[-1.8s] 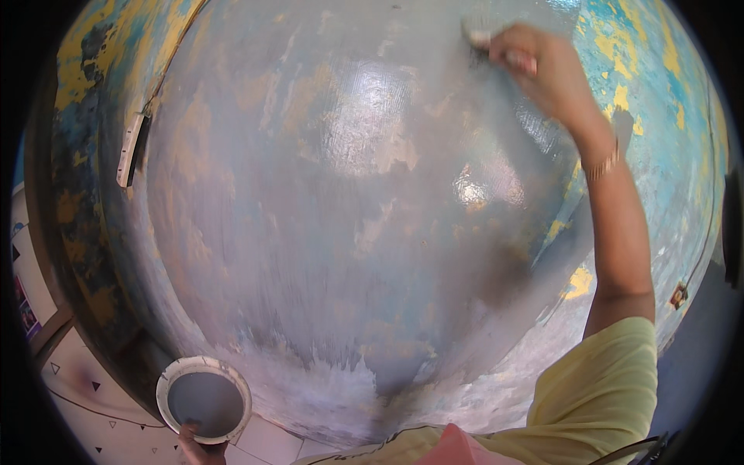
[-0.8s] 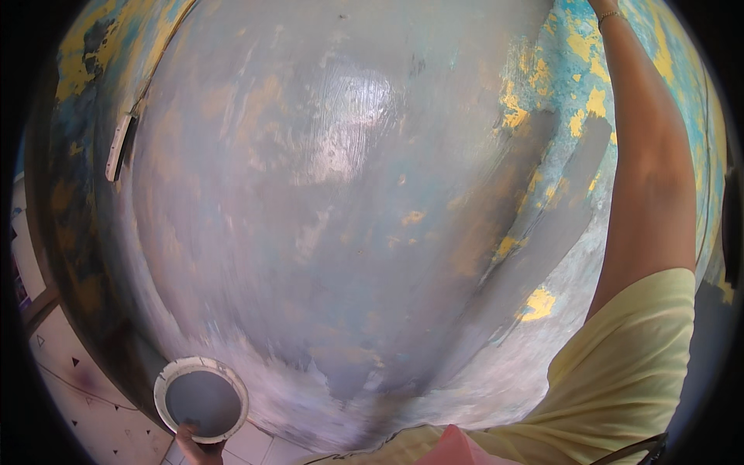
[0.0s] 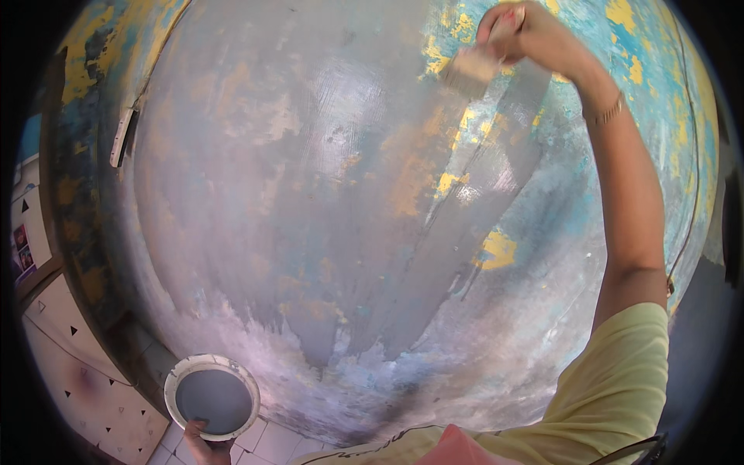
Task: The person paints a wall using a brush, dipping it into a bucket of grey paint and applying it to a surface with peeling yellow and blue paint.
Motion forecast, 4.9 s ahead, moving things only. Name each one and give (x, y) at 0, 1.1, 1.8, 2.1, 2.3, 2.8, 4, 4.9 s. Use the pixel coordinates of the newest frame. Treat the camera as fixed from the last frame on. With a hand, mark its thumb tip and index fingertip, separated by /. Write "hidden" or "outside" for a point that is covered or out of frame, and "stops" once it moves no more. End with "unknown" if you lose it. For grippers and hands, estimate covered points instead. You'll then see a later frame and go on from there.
white bucket of grey paint: (212, 398) (206, 402) (211, 402) (210, 402) (207, 407) (205, 407) (196, 404) (196, 404)
paintbrush: (488, 53) (471, 98) (436, 143) (418, 165) (420, 133) hidden (477, 99) (459, 146)
left hand: (199, 423)/(200, 402) (195, 430)/(191, 409) (201, 431)/(196, 408) (199, 431)/(197, 408) (198, 435)/(195, 415) (196, 432)/(193, 413) (178, 425)/(184, 406) (176, 423)/(184, 405)
right hand: (498, 49)/(493, 45) (476, 95)/(477, 95) outside (425, 169)/(419, 164) (418, 132)/(419, 125) outside (478, 108)/(472, 98) (463, 150)/(455, 145)

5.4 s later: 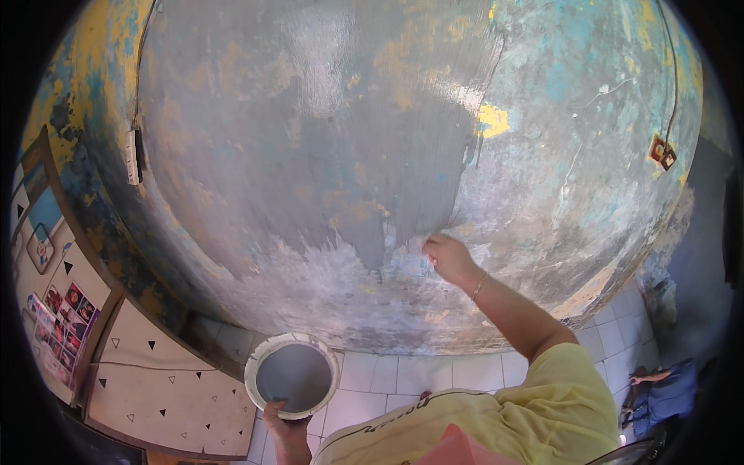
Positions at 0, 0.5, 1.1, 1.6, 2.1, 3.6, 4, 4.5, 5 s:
white bucket of grey paint: (292, 375) (292, 378) (322, 378) (336, 396) (342, 394) (359, 391) (361, 398) (337, 401) (300, 404)
paintbrush: (428, 250) (465, 127) (434, 292) (480, 106) (428, 292) (471, 100) (421, 302) (387, 183) (384, 296)
left hand: (280, 403)/(280, 383) (280, 404)/(280, 384) (311, 407)/(308, 388) (330, 426)/(323, 408) (335, 426)/(329, 408) (354, 424)/(347, 408) (354, 429)/(352, 414) (327, 431)/(328, 417) (288, 431)/(292, 418)
right hand: (433, 251)/(427, 248) (466, 127)/(465, 129) (439, 297)/(437, 297) (477, 101)/(469, 99) (435, 299)/(430, 297) (472, 108)/(465, 104) (423, 305)/(423, 305) (397, 203)/(384, 196) (387, 300)/(383, 299)

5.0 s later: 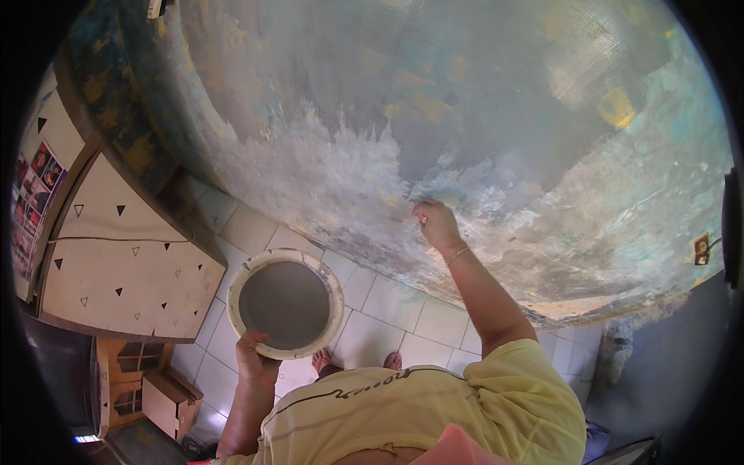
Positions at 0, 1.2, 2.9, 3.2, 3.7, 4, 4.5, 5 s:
white bucket of grey paint: (285, 303) (260, 295) (257, 291) (262, 275) (268, 269) (276, 266) (271, 266) (268, 275)
paintbrush: (420, 212) (417, 95) (385, 141) outside (371, 163) (378, 148) outside (388, 234)
left hand: (261, 334)/(270, 316) (236, 324)/(247, 308) (234, 319)/(246, 303) (239, 304)/(251, 284) (245, 299)/(256, 279) (256, 298)/(266, 277) (249, 298)/(261, 279) (242, 304)/(253, 286)
right hand: (421, 218)/(417, 215) (420, 113)/(410, 112) (387, 142)/(382, 142) outside (371, 187)/(367, 183) (379, 153)/(379, 152) (440, 6)/outside (390, 242)/(385, 237)

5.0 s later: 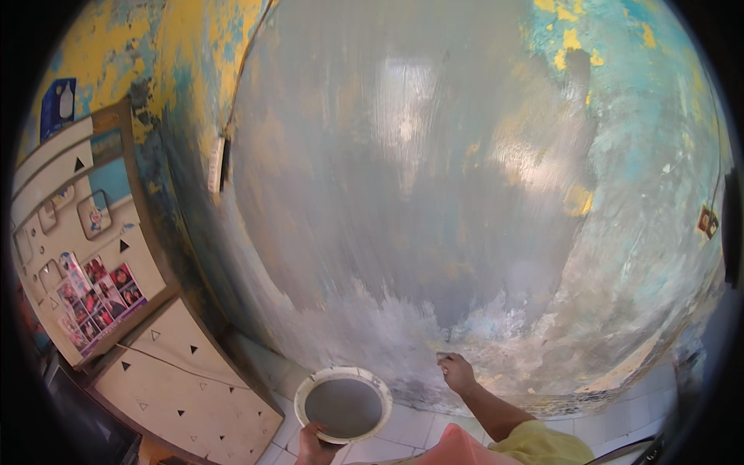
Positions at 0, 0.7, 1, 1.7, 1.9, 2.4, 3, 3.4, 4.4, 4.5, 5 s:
white bucket of grey paint: (343, 405) (390, 420) (433, 434) (511, 446) (514, 441) (530, 406) (565, 384) (584, 372) (588, 361) (586, 358) (545, 361)
paintbrush: (442, 362) (528, 434) (550, 448) (597, 455) (606, 438) (649, 365) (625, 345) (626, 340) (614, 334) (612, 330) (643, 167)
left hand: (322, 427)/(327, 413) (365, 441)/(370, 426) (410, 459)/(416, 441) outside/(488, 456) outside/(492, 451) (510, 428)/(506, 416) (549, 405)/(544, 398) (574, 394)/(564, 388) (584, 384)/(567, 376) (582, 383)/(563, 372) (538, 386)/(524, 377)
right hand: (444, 368)/(439, 365) (528, 433)/(528, 431) (555, 441)/(554, 443) (601, 448)/(602, 450) (612, 429)/(610, 434) (663, 365)/(667, 357) (628, 337)/(631, 334) (624, 327)/(626, 329) (637, 311)/(633, 318) (634, 309)/(630, 317) (664, 170)/(653, 167)

